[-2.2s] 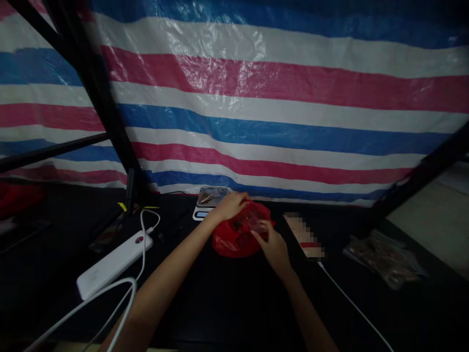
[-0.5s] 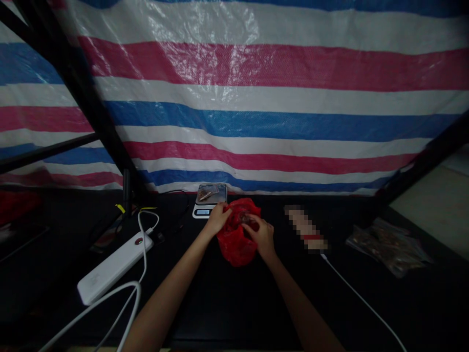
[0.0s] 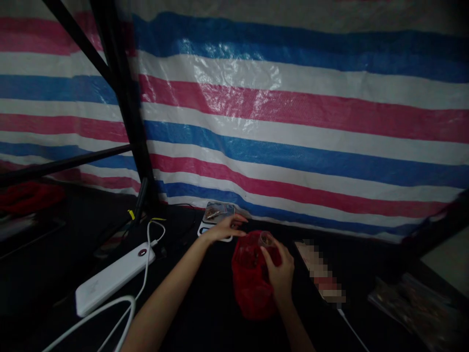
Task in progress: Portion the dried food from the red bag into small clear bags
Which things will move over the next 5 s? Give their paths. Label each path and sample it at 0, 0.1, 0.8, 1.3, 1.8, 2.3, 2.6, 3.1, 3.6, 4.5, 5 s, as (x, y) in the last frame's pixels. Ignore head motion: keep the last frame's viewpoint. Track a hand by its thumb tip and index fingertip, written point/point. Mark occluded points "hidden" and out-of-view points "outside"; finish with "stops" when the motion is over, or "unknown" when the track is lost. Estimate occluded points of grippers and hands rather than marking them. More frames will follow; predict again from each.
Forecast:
red plastic bag: (254, 277) (254, 277) (254, 277) (254, 277) (254, 277) (254, 277) (254, 277) (254, 277) (254, 277) (253, 291) (255, 285)
small clear plastic cup: (266, 242) (265, 236) (260, 238) (236, 219) (231, 219) (251, 234) (256, 225) (252, 230) (251, 230) (272, 284) (269, 275)
small clear bag of dried food: (218, 212) (224, 207) (222, 209) (230, 228) (229, 229) (225, 212) (219, 213) stops
left hand: (246, 232)/(248, 220) (233, 216)/(235, 203) (224, 210)/(225, 205) (232, 229)/(237, 224) (232, 231)/(238, 226) (230, 218)/(230, 204) (200, 198)/(203, 194) (186, 214)/(192, 220) (187, 215)/(193, 212) (271, 273)/(275, 242) (252, 244)/(262, 242)
right hand: (264, 245)/(270, 236) (262, 245)/(268, 236) (257, 245)/(262, 235) (238, 222)/(233, 212) (242, 224)/(227, 220) (252, 236)/(253, 231) (256, 230)/(256, 224) (251, 234)/(256, 223) (256, 229)/(257, 223) (278, 294)/(275, 277) (282, 290)/(275, 275)

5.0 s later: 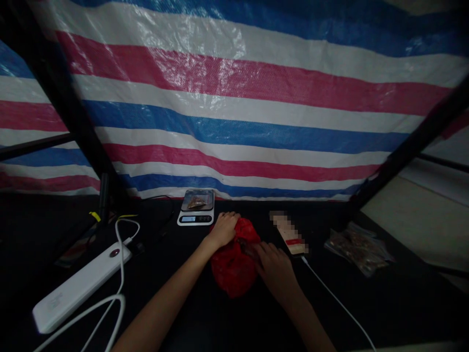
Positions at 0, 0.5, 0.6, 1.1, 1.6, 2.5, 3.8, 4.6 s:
red plastic bag: (234, 260) (235, 253) (235, 253) (233, 247) (231, 242) (225, 248) (229, 248) (224, 248)
small clear plastic cup: (247, 248) (246, 238) (244, 238) (241, 234) (244, 228) (233, 246) (242, 242) (247, 245)
left hand: (231, 225)/(240, 221) (228, 230)/(229, 226) (227, 229)/(228, 229) (224, 219)/(232, 215) (227, 220)/(230, 213) (213, 225)/(220, 219) (225, 230)/(225, 220) (207, 206)/(207, 191)
right hand: (258, 259)/(252, 247) (255, 242)/(250, 237) (254, 242)/(248, 237) (247, 239)/(242, 233) (245, 233)/(246, 223) (237, 251)/(239, 243) (242, 249)/(238, 238) (246, 256)/(244, 238)

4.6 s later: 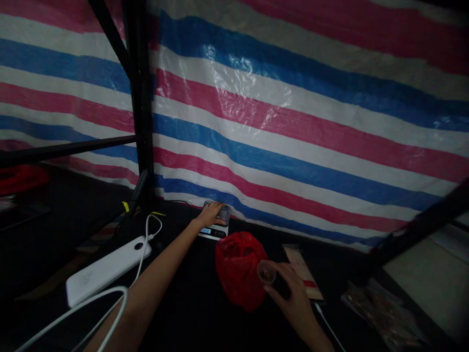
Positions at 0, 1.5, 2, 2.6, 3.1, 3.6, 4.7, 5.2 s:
small clear plastic cup: (267, 273) (269, 232) (273, 261) (277, 262) stops
small clear bag of dried food: (219, 213) (219, 209) (219, 215) (215, 213) (215, 213) (215, 213) (217, 246) (225, 241)
left hand: (225, 222)/(227, 207) (226, 207)/(226, 200) (224, 209)/(222, 199) (193, 213)/(197, 215) (193, 212)/(194, 223) (186, 221)/(196, 212) (221, 246)/(223, 241) (225, 249)/(228, 236)
right hand: (265, 284)/(264, 264) (266, 235)/(268, 226) (270, 263)/(274, 256) (274, 265)/(279, 256) (276, 262)/(292, 249) (251, 228)/(258, 216) (228, 240)/(226, 240) (240, 236)/(238, 237)

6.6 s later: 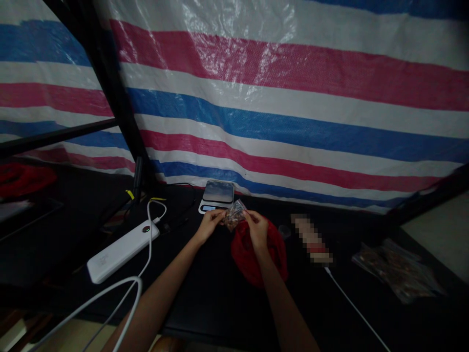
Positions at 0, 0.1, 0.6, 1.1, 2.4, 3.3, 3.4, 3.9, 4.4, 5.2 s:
small clear bag of dried food: (234, 216) (234, 217) (224, 223) (224, 228) (225, 232) (226, 233) (227, 232) (227, 229) (228, 227) (227, 231)
right hand: (245, 212)/(243, 212) (244, 213)/(242, 213) (235, 217)/(234, 218) stops

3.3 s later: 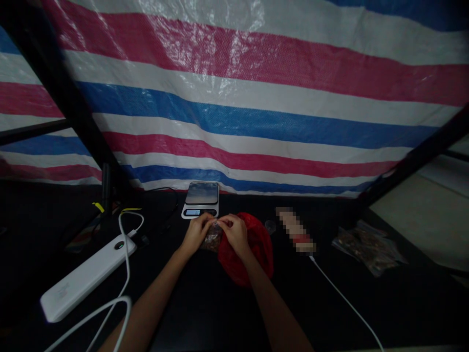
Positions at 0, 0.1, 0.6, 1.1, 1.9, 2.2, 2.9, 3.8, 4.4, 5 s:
small clear bag of dried food: (212, 237) (212, 235) (213, 232) (214, 230) (213, 234) (214, 229) (215, 234) (248, 206) (374, 248) (374, 248)
left hand: (215, 220)/(216, 222) (216, 220)/(217, 222) (213, 217)/(213, 218) (215, 216)/(216, 216) (217, 219)/(218, 220) (213, 214)/(215, 218) (217, 219)/(218, 220) (209, 212)/(210, 212) (212, 215)/(214, 234) (232, 236)/(241, 237)
right hand: (219, 221)/(217, 222) (219, 221)/(218, 223) (221, 219)/(221, 220) (222, 218)/(220, 219) (221, 220)/(220, 222) (223, 215)/(221, 220) (220, 220)/(220, 222) (269, 204)/(263, 206) (400, 260)/(418, 256) (248, 267)/(242, 248)

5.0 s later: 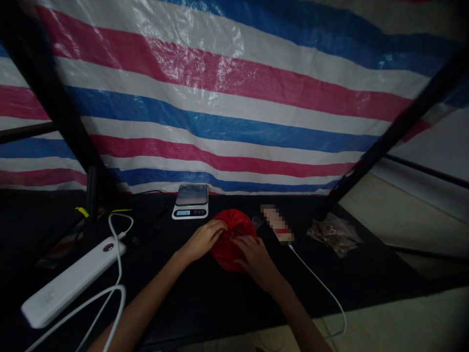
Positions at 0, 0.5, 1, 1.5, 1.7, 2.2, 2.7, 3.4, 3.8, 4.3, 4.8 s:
red plastic bag: (232, 241) (222, 245) (222, 246) (226, 247) (227, 242) (221, 239) (223, 240) (217, 242) stops
small empty clear bag: hidden hidden hidden hidden hidden hidden hidden hidden hidden (237, 185) (207, 196)
left hand: (221, 231)/(229, 231) (209, 243)/(210, 245) (206, 250)/(208, 232) (216, 251)/(218, 235) (210, 246)/(211, 238) (205, 240)/(205, 234) (203, 242)/(207, 236) (185, 205)/(186, 201) (176, 205)/(175, 207) (239, 186)/(234, 190) (211, 185)/(209, 194)
right hand: (236, 258)/(230, 242) (254, 253)/(246, 254) (239, 248)/(235, 238) (234, 245)/(227, 233) (244, 240)/(237, 231) (238, 244)/(233, 232) (239, 249)/(231, 230) (319, 207)/(318, 200) unknown

